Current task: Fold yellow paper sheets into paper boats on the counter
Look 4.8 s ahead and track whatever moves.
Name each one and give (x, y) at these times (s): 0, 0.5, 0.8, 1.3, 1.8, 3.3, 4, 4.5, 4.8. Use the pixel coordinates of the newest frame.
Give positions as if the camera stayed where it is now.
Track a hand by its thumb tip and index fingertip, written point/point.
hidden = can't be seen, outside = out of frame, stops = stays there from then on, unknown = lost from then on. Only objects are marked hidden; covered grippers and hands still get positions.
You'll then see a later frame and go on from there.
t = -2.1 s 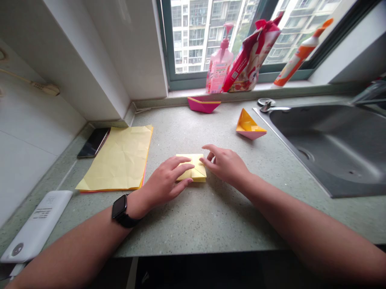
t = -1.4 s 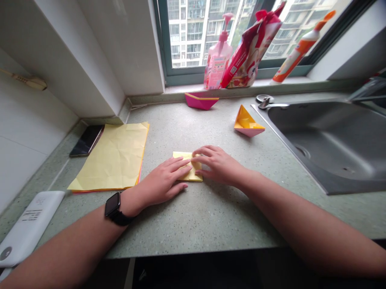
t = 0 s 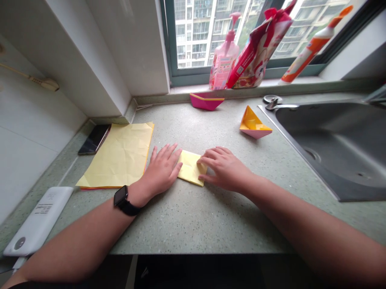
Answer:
left hand: (180, 164)/(182, 151) (182, 169)/(184, 156) (181, 173)/(180, 167) (181, 178)/(182, 176) (187, 177)/(188, 156) (186, 190)/(187, 174) (174, 172)/(174, 176) (174, 172)/(171, 176) (176, 170)/(171, 175)
right hand: (199, 176)/(199, 168) (200, 178)/(189, 167) (200, 179)/(188, 170) (199, 179)/(188, 170) (192, 181)/(183, 161) (199, 176)/(194, 175) (201, 171)/(199, 174) (206, 170)/(207, 173) (202, 167)/(207, 171)

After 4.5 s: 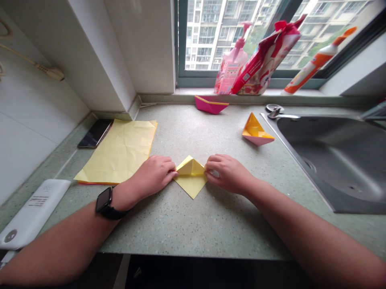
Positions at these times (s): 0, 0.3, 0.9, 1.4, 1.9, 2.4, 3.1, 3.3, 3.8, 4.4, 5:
left hand: (175, 173)/(172, 176) (177, 171)/(171, 175) (178, 169)/(186, 160) (182, 171)/(191, 167) (184, 174)/(195, 170) (185, 176)/(193, 175) (183, 173)/(192, 172) (181, 174)/(189, 177) (181, 178)/(187, 179) (169, 180)/(174, 185) (181, 180)/(190, 176)
right hand: (207, 172)/(207, 176) (203, 169)/(208, 174) (201, 167)/(196, 165) (200, 164)/(192, 164) (197, 175)/(190, 175) (203, 172)/(198, 173) (201, 174)/(194, 173) (197, 181)/(188, 179) stops

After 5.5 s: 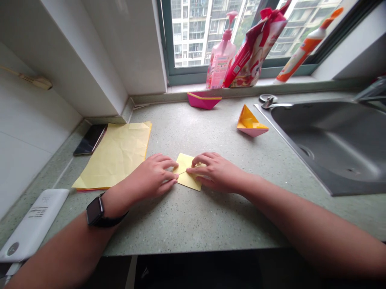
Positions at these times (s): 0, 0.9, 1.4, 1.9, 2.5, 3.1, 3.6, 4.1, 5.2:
folded yellow paper: (189, 172) (190, 172) (190, 171) (188, 161) (187, 154) (186, 176) (185, 166) (187, 161) (187, 162)
left hand: (177, 180)/(178, 181) (175, 181)/(173, 183) (178, 181)/(175, 178) (175, 170)/(176, 173) (171, 158)/(172, 154) (176, 165)/(179, 152) (184, 185)/(183, 172) (181, 171)/(182, 176) (175, 170)/(173, 172)
right hand: (196, 178)/(186, 175) (205, 166)/(202, 169) (200, 169)/(197, 171) (204, 168)/(194, 163) (205, 170)/(194, 163) (199, 179)/(183, 172) (200, 183)/(183, 167) (202, 164)/(194, 163) (203, 164)/(202, 166)

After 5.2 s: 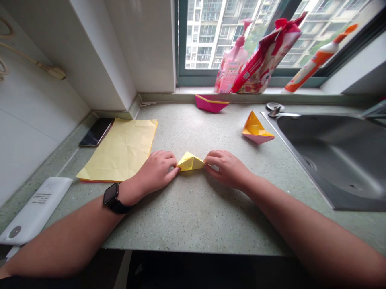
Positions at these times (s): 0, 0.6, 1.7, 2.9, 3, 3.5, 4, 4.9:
left hand: (177, 169)/(176, 171) (183, 171)/(175, 176) (184, 174)/(195, 168) (194, 188)/(200, 173) (194, 188)/(200, 173) (200, 189)/(204, 171) (195, 186)/(196, 176) (186, 186)/(195, 176)
right hand: (206, 166)/(204, 168) (202, 168)/(208, 170) (201, 165)/(196, 165) (210, 165)/(207, 156) (210, 165)/(206, 156) (207, 165)/(204, 157) (207, 165)/(204, 157) (202, 166)/(195, 169)

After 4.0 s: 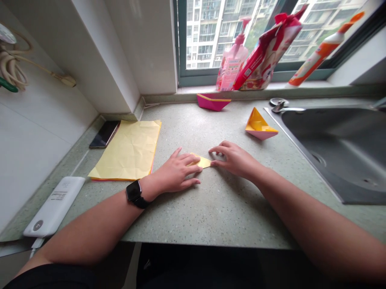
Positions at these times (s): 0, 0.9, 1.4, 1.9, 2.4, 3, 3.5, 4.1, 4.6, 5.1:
folded yellow paper: (200, 162) (195, 160) (194, 160) (193, 161) (193, 161) (195, 160) (197, 161) (198, 161) (197, 161) (194, 154)
left hand: (200, 183)/(200, 173) (191, 183)/(199, 173) (190, 180)/(194, 176) (184, 179)/(183, 180) (186, 174)/(190, 169) (191, 184)/(198, 174) (188, 178)/(191, 178) (188, 178)/(191, 179) (189, 175)/(194, 170) (185, 164)/(188, 149)
right hand: (211, 162)/(208, 155) (206, 163)/(199, 166) (209, 165)/(195, 168) (210, 165)/(195, 169) (209, 165)/(195, 168) (204, 170)/(200, 171) (211, 168)/(209, 172) (217, 165)/(218, 169) (207, 164)/(206, 160) (209, 160)/(211, 163)

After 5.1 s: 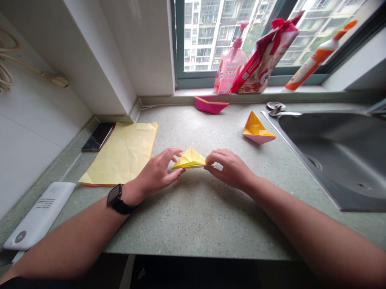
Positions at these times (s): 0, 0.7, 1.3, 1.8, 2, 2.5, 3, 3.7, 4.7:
folded yellow paper: (191, 159) (190, 163) (189, 167) (194, 172) (195, 172) (199, 168) (198, 164) (193, 166) (195, 172)
left hand: (182, 169)/(184, 153) (183, 168)/(186, 155) (188, 175)/(187, 160) (192, 183)/(194, 159) (193, 183)/(195, 159) (191, 183)/(196, 158) (183, 173)/(196, 160) (188, 172)/(187, 156) (189, 176)/(191, 171)
right hand: (206, 165)/(208, 168) (205, 167)/(203, 169) (198, 186)/(192, 170) (196, 185)/(196, 173) (195, 184)/(196, 172) (202, 174)/(199, 161) (206, 169)/(201, 155) (199, 172)/(198, 162) (202, 176)/(200, 179)

